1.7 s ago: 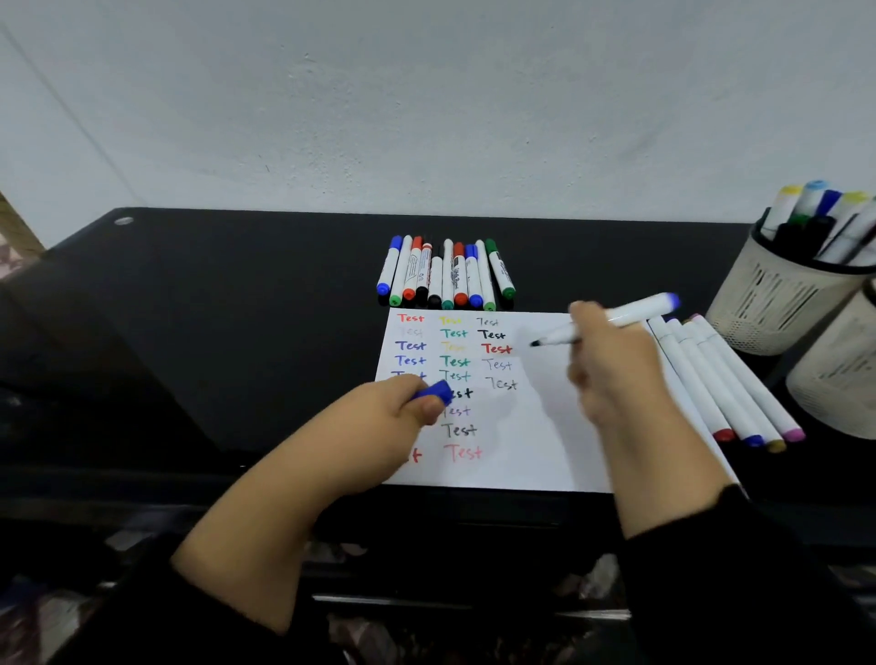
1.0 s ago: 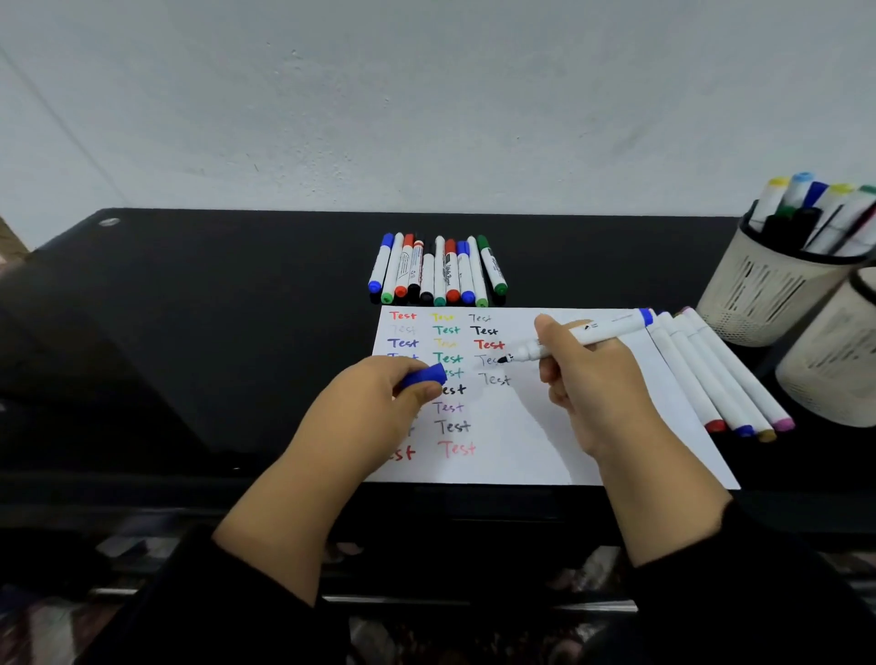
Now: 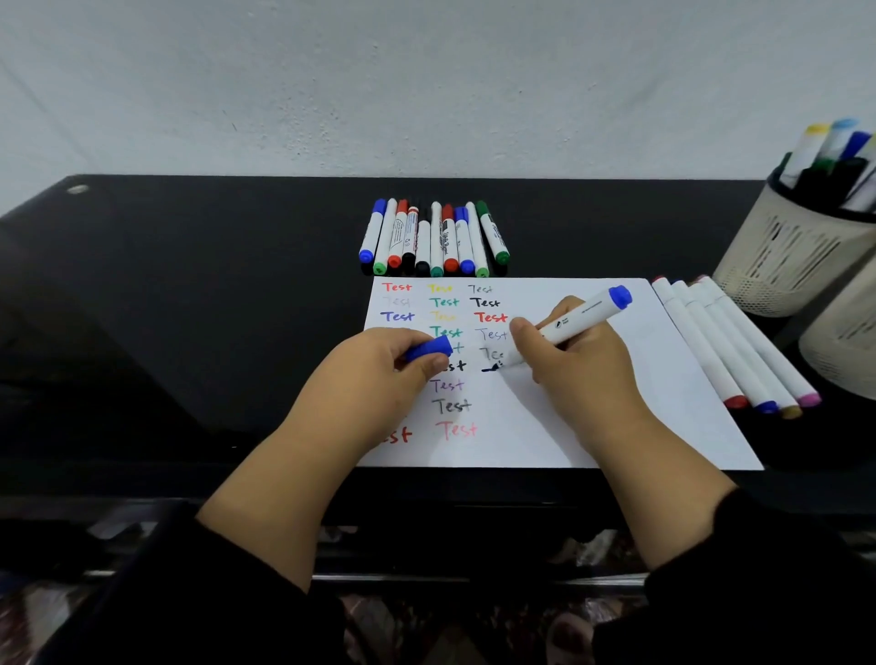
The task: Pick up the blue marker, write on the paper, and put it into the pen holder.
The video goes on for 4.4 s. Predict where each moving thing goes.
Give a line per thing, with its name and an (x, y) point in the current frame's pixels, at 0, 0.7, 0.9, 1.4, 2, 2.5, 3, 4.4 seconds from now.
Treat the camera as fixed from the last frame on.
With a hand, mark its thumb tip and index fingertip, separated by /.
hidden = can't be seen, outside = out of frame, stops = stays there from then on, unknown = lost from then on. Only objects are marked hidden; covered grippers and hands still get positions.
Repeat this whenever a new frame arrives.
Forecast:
white marker with blue end: (564, 328) (566, 331) (574, 329) (587, 325) (598, 307) (547, 315) (537, 326) (517, 324)
blue marker cap: (430, 350) (432, 348) (432, 347) (434, 350) (463, 351) (458, 341) (458, 351) (444, 327)
left hand: (441, 342)/(436, 326) (441, 340)/(438, 326) (443, 339)/(439, 328) (444, 344)/(443, 328) (478, 356)/(482, 344) (481, 348)/(485, 332) (476, 352)/(474, 340) (451, 325)/(453, 288)
right hand: (515, 317)/(541, 345) (525, 323)/(553, 348) (532, 320)/(563, 347) (548, 318)/(574, 340) (543, 287)/(569, 318) (493, 298)/(490, 319) (529, 311)/(548, 326) (512, 327)/(490, 299)

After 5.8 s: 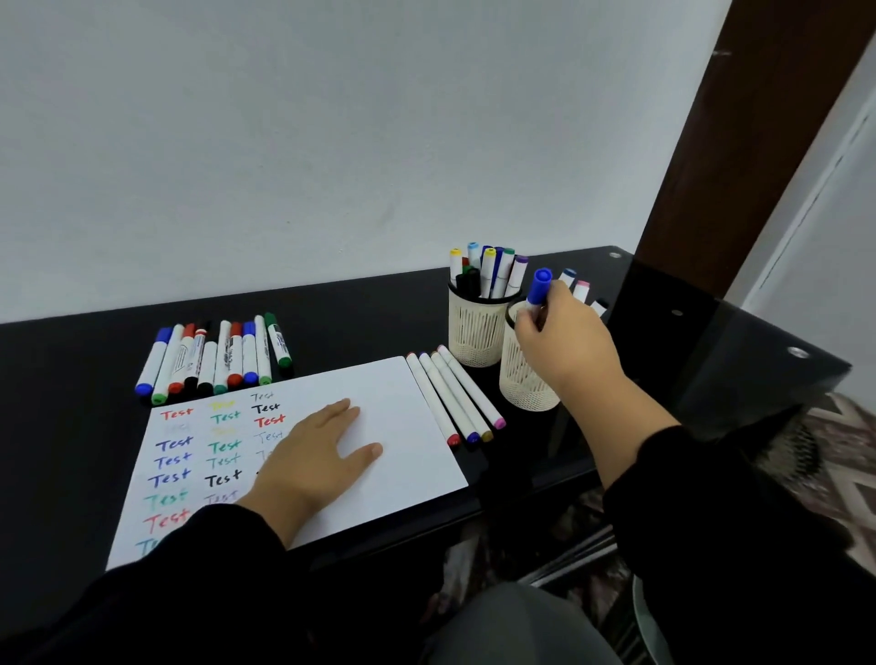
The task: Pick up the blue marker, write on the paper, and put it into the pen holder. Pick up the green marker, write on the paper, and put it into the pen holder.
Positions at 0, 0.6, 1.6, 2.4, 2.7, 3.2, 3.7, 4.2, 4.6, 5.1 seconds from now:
white marker with blue end: (535, 308) (527, 318) (531, 331) stops
blue marker cap: (541, 285) (523, 306) (537, 325) stops
white marker with dark green end: (278, 340) (278, 340) (278, 340) (281, 340) (286, 339) (301, 365) (289, 421) (293, 426) (282, 421) (283, 416)
dark green marker cap: (270, 319) (270, 319) (270, 319) (276, 317) (271, 319) (254, 365) (241, 451) (248, 462) stops
left hand: (379, 435)/(357, 396) (378, 436)/(356, 398) (301, 439)/(280, 398) (262, 440)/(249, 397) (261, 444)/(246, 401) (255, 426)/(227, 389) (220, 452)/(238, 441) (222, 467)/(241, 455) (216, 467)/(225, 500) (218, 464)/(233, 495)
right hand: (526, 303)/(535, 309) (518, 302)/(530, 294) (375, 340)/(382, 335) (273, 357)/(274, 340) (283, 354)/(286, 334) (335, 359)/(320, 358) (310, 390)/(299, 404) (252, 415)/(250, 435) (245, 413)/(246, 433) (246, 409)/(240, 427)

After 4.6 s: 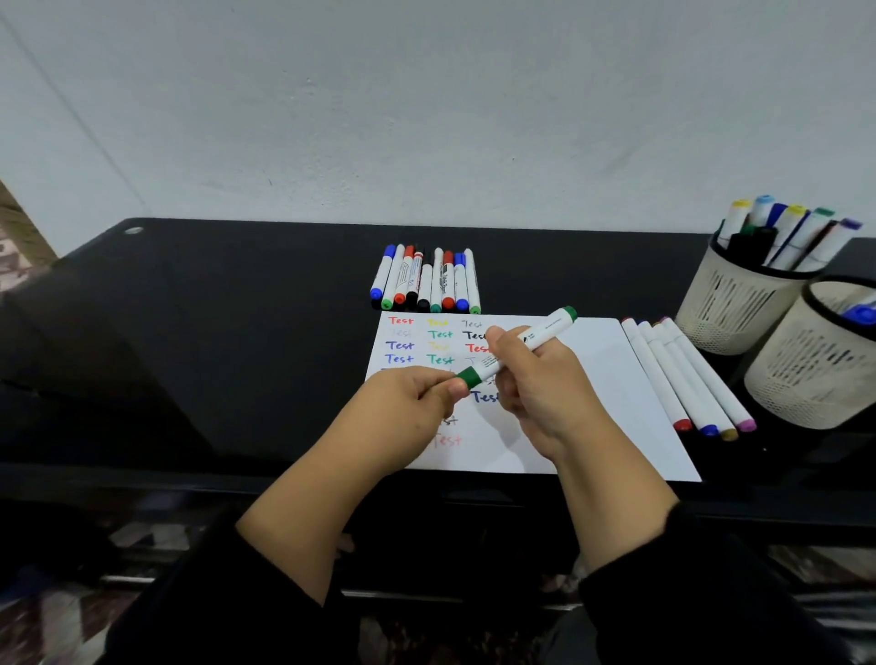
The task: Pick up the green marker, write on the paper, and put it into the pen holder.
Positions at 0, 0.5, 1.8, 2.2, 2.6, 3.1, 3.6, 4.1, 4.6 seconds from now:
white marker with dark green end: (513, 348) (511, 345) (524, 335) (551, 350) (555, 379) (529, 385) (549, 383) (552, 384) (561, 381)
dark green marker cap: (467, 378) (468, 376) (412, 385) (418, 381) (430, 382) stops
left hand: (460, 372)/(466, 405) (461, 370)/(465, 403) (409, 378)/(415, 404) (429, 371)/(424, 363) (439, 373)/(437, 365) (431, 367)/(424, 357) (436, 373)/(433, 367) stops
right hand: (488, 330)/(492, 349) (487, 327)/(480, 342) (505, 315)/(508, 335) (522, 328)/(522, 350) (522, 357)/(545, 387) (495, 366)/(518, 390) (516, 367)/(539, 390) (525, 371)/(547, 389) (538, 373)/(556, 386)

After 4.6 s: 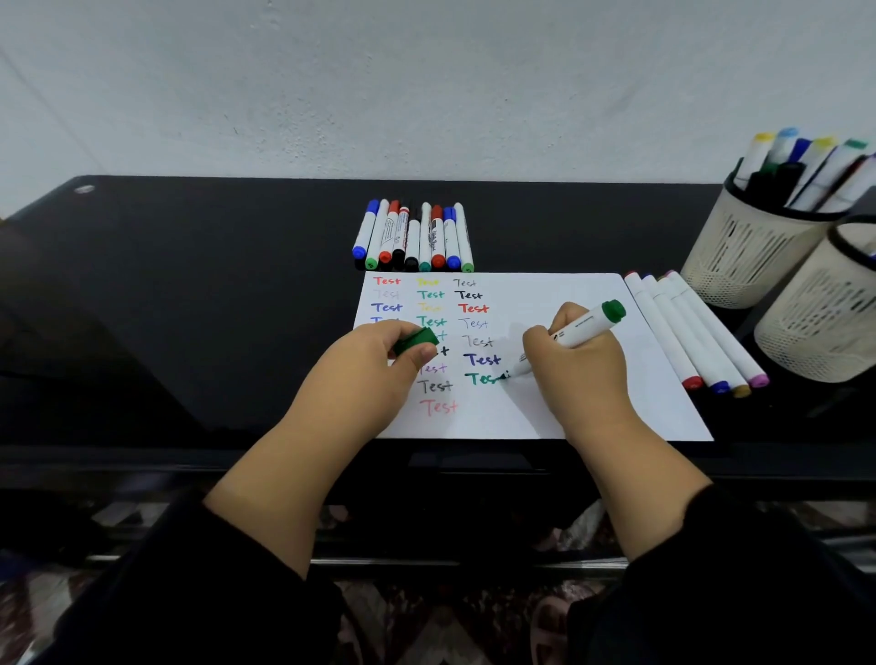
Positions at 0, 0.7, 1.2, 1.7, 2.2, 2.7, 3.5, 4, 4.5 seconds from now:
white marker with dark green end: (567, 339) (573, 322) (529, 323) (511, 318) (496, 311) (485, 330) outside outside outside
dark green marker cap: (419, 340) (451, 351) (451, 348) (443, 349) (430, 335) (422, 330) outside outside outside
left hand: (430, 333)/(426, 326) (468, 357)/(468, 342) (470, 358)/(471, 333) (455, 346)/(463, 329) (448, 339)/(458, 338) (432, 323)/(437, 297) (638, 356)/(603, 305) (635, 366)/(598, 311) (635, 363)/(599, 309)
right hand: (539, 332)/(561, 344) (532, 299)/(570, 326) (486, 298)/(523, 329) (465, 307)/(498, 324) (473, 275)/(482, 305) (482, 333)/(476, 308) outside outside outside

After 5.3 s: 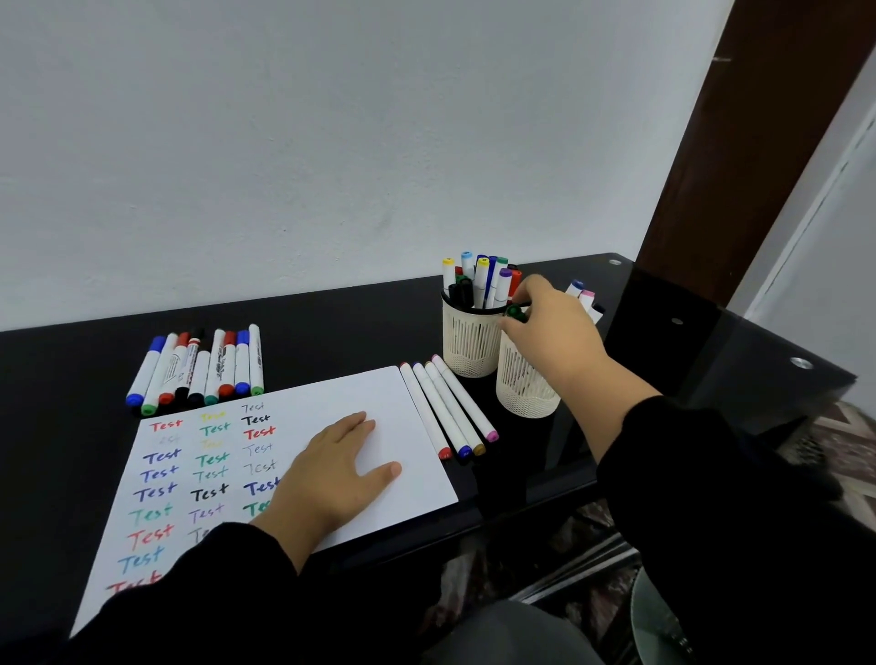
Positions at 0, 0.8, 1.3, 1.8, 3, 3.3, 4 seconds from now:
long white marker with light green end: (256, 359) (256, 359) (256, 359) (256, 359) (289, 419) (286, 437) (295, 430)
white marker cap: (255, 330) (255, 330) (255, 330) (255, 330) (223, 453) (232, 474) (250, 477)
left hand: (396, 452)/(371, 408) (399, 452)/(373, 410) (310, 447)/(286, 404) (223, 463)/(202, 416) (180, 459)/(193, 436) (176, 480)/(190, 514) (210, 489)/(212, 515)
right hand: (502, 309)/(516, 296) (493, 305)/(502, 305) (358, 358)/(364, 359) (248, 381)/(244, 359) (319, 386)/(300, 401) (279, 409)/(271, 432) (229, 437)/(243, 457)

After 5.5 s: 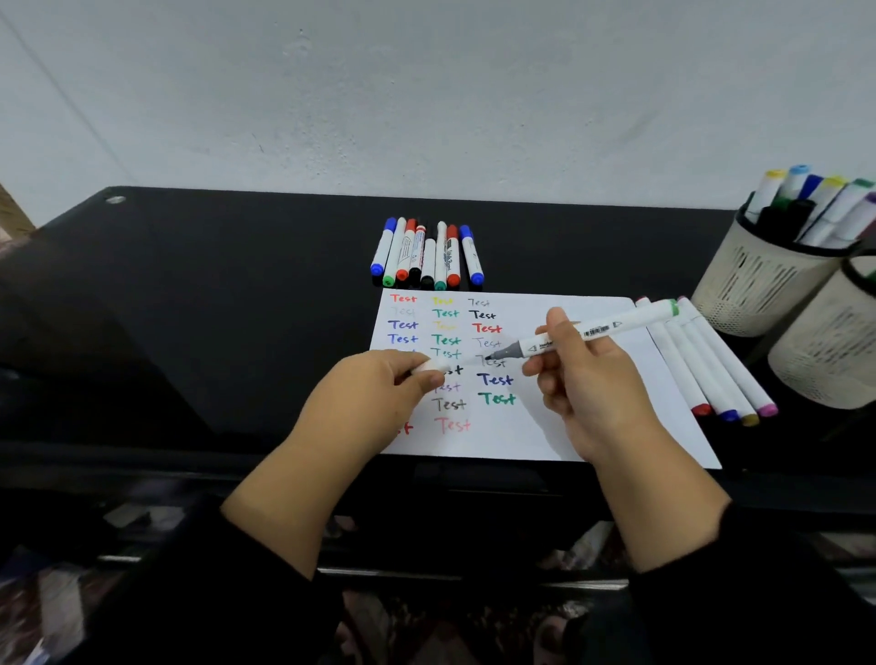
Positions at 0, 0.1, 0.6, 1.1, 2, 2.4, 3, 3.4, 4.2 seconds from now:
long white marker with light green end: (586, 330) (596, 337) (587, 369) (580, 373) (598, 372) (609, 369) (625, 355) (576, 353) (549, 339)
white marker cap: (430, 366) (433, 365) (443, 366) (446, 367) (447, 369) (447, 369) (472, 384) (481, 381) (463, 363)
left hand: (439, 361)/(434, 354) (441, 365)/(439, 375) (452, 364)/(447, 350) (454, 362)/(446, 345) (454, 362)/(449, 349) (456, 365)/(450, 348) (490, 389)/(497, 374) (497, 389)/(504, 371) (470, 363)/(474, 338)
right hand: (549, 306)/(534, 331) (545, 318)/(545, 345) (526, 359)/(555, 385) (522, 364)/(556, 388) (544, 370)/(579, 390) (555, 367)/(584, 385) (562, 337)/(605, 363) (506, 336)/(546, 364) (511, 326)/(530, 357)

